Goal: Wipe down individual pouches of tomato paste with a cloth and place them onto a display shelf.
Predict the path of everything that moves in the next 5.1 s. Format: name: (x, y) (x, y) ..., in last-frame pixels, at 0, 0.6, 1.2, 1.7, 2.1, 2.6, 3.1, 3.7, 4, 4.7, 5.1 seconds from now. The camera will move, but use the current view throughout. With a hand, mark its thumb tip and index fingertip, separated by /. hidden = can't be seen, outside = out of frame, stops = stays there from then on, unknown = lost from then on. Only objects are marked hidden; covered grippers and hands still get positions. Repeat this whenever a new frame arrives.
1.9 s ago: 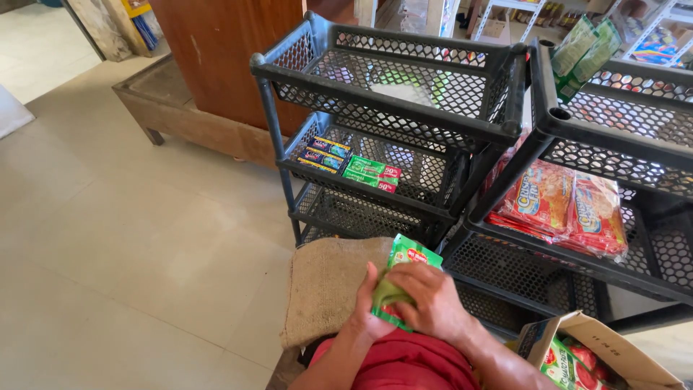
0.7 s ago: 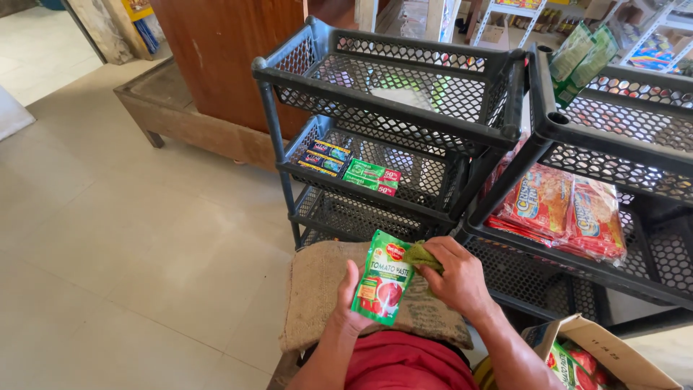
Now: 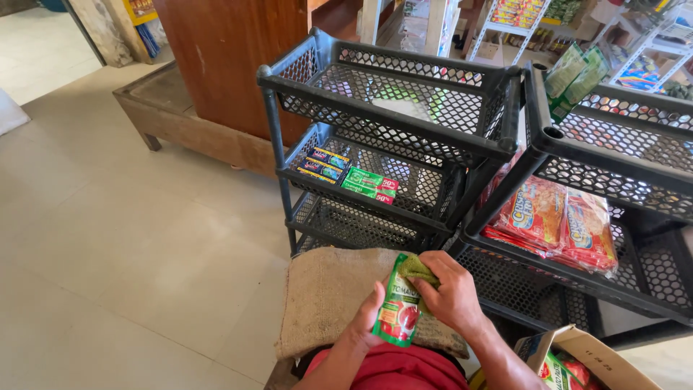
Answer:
green tomato paste pouch: (401, 303) (402, 302) (395, 293) (405, 288) (406, 277) (416, 276) (412, 274) (403, 302) (406, 279) (392, 271) (383, 266)
olive green cloth: (417, 271) (415, 271) (416, 271) (395, 298) (417, 270) (399, 301) (386, 314) (408, 278) (378, 327) (420, 272) (403, 292)
left hand: (379, 281)/(415, 270) (378, 274)/(414, 282) (367, 271)/(405, 267) (375, 269)/(408, 284) (391, 258)/(409, 262) (403, 265)/(416, 270) (406, 260)/(419, 264) (402, 272)/(411, 283) (391, 262)/(412, 271) (366, 254)/(393, 248) (352, 254)/(384, 245)
right hand: (417, 280)/(419, 261) (414, 282)/(415, 264) (415, 281)/(415, 264) (404, 310)/(392, 289) (418, 281)/(419, 261) (396, 304)/(395, 287) (389, 315)/(384, 300) (408, 278)/(408, 269) (382, 326)/(376, 310) (419, 271)/(420, 261) (402, 294)/(405, 282)

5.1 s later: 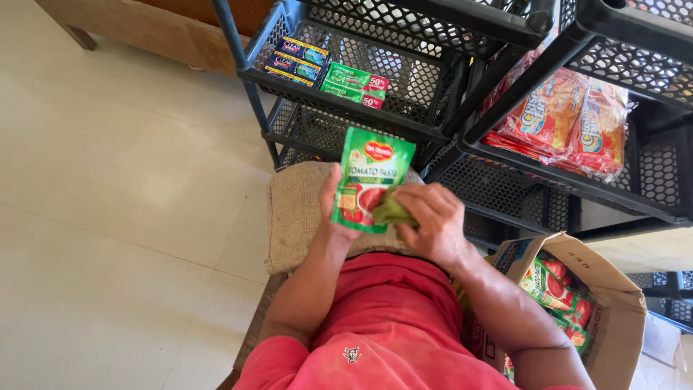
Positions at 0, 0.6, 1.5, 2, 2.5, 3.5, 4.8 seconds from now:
green tomato paste pouch: (370, 180) (391, 210) (396, 190) (406, 220) (389, 209) (377, 198) (380, 212)
olive green cloth: (393, 210) (404, 186) (367, 239) (451, 163) (436, 199) (367, 237) (388, 199)
left hand: (335, 168)/(371, 155) (383, 184)/(396, 174) (377, 175)/(394, 177) (387, 191)/(411, 200) (367, 190)/(378, 170) (361, 171)/(374, 162) (375, 190)/(393, 166)
right hand: (392, 212)/(395, 199) (406, 190)/(405, 174) (371, 239)/(369, 226) (448, 165)/(453, 157) (428, 188)/(413, 164) (369, 250)/(363, 223) (383, 209)/(389, 188)

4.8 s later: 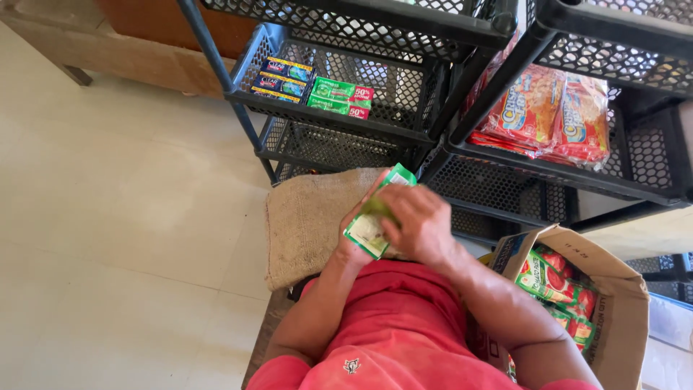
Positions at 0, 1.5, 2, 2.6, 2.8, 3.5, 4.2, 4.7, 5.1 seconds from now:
green tomato paste pouch: (374, 220) (362, 212) (367, 215) (371, 219) (378, 200) (364, 214) (380, 204) (393, 205) (394, 218)
olive green cloth: (378, 207) (396, 194) (392, 192) (383, 185) (348, 240) (419, 221) (404, 223) (416, 228) (413, 234)
left hand: (367, 199)/(383, 173) (333, 193)/(365, 183) (342, 195)/(377, 188) (355, 199)/(379, 188) (351, 196)/(378, 189) (335, 204)/(373, 170) (379, 210)/(382, 199) (385, 210)/(376, 202) (391, 229)/(397, 214)
right hand: (374, 218)/(378, 196) (392, 195)/(396, 180) (390, 191)/(394, 181) (378, 195)/(385, 180) (349, 251)/(346, 228) (406, 217)/(392, 177) (399, 226)/(400, 214) (416, 227)/(418, 217) (410, 233)/(411, 225)

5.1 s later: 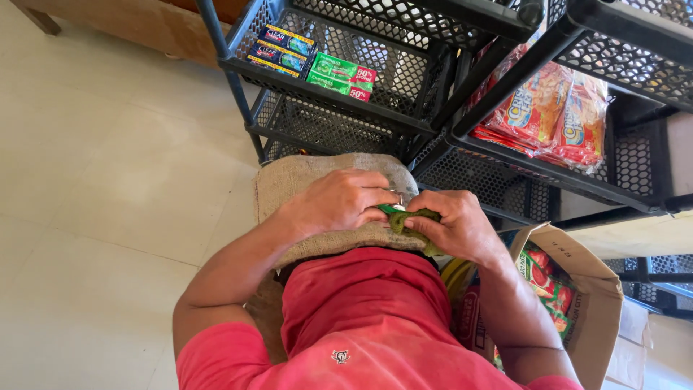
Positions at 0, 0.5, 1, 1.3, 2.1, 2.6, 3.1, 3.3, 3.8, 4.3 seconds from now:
green tomato paste pouch: (392, 206) (386, 209) (367, 211) (343, 203) (445, 194) (640, 35) (606, 16) (581, 26) (563, 39) (568, 35)
olive green cloth: (414, 223) (412, 224) (476, 197) (578, 242) (565, 260) (555, 275) stops
left hand: (388, 217)/(396, 201) (385, 221)/(396, 205) (351, 178)/(351, 180) (324, 179)/(337, 181) (419, 174)/(427, 183) outside outside outside outside outside
right hand: (408, 222)/(409, 214) (404, 225)/(405, 215) (478, 188)/(478, 169) (582, 226)/(587, 210) (446, 255)/(477, 175) outside outside outside (608, 0)/outside outside

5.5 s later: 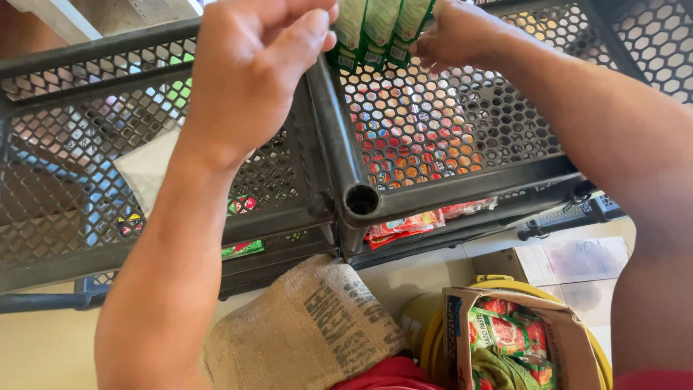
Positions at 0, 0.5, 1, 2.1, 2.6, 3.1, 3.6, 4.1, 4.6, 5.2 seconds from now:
green tomato paste pouch: (412, 24) (250, 314) stops
green tomato paste pouch: hidden hidden hidden hidden hidden hidden outside (263, 373) outside outside
olive green cloth: (502, 370) (502, 370) (502, 370) (481, 341) (434, 356) (373, 375) outside outside outside outside
left hand: (322, 26)/(338, 11) (244, 289)/(263, 234) (306, 372)/(315, 346) outside outside outside/(339, 385) outside/(254, 366) (244, 386)/(276, 359) outside outside
right hand: (416, 49)/(417, 50) (456, 45)/(474, 10) unknown

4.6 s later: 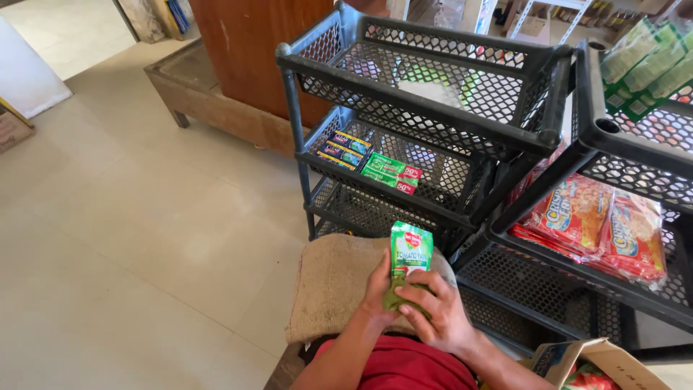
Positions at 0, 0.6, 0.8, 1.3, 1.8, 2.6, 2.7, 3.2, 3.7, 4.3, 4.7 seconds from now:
green tomato paste pouch: (410, 258) (411, 261) (427, 298) (411, 262) (428, 286) (412, 275) (422, 282) (424, 279) (427, 273) (418, 281) (422, 277)
olive green cloth: (398, 297) (405, 302) (434, 276) (408, 302) (451, 260) (438, 271) (453, 263) (420, 285) (403, 311) (430, 277) (410, 295)
left hand: (387, 250)/(413, 257) (389, 255)/(416, 261) (419, 269)/(441, 269) (386, 252)/(418, 256) (417, 279)/(439, 259) (400, 272)/(425, 260) (413, 279)/(432, 261) (396, 264)/(435, 269) (388, 260)/(432, 262) (382, 259)/(421, 243) (393, 263)/(421, 239)
right hand: (404, 305)/(400, 287) (405, 312)/(404, 288) (428, 280)/(432, 264) (408, 308)/(406, 286) (444, 264)/(452, 246) (433, 277)/(436, 260) (446, 265)/(452, 249) (422, 290)/(425, 278) (401, 320)/(403, 300) (427, 281)/(426, 265) (412, 304)/(410, 289)

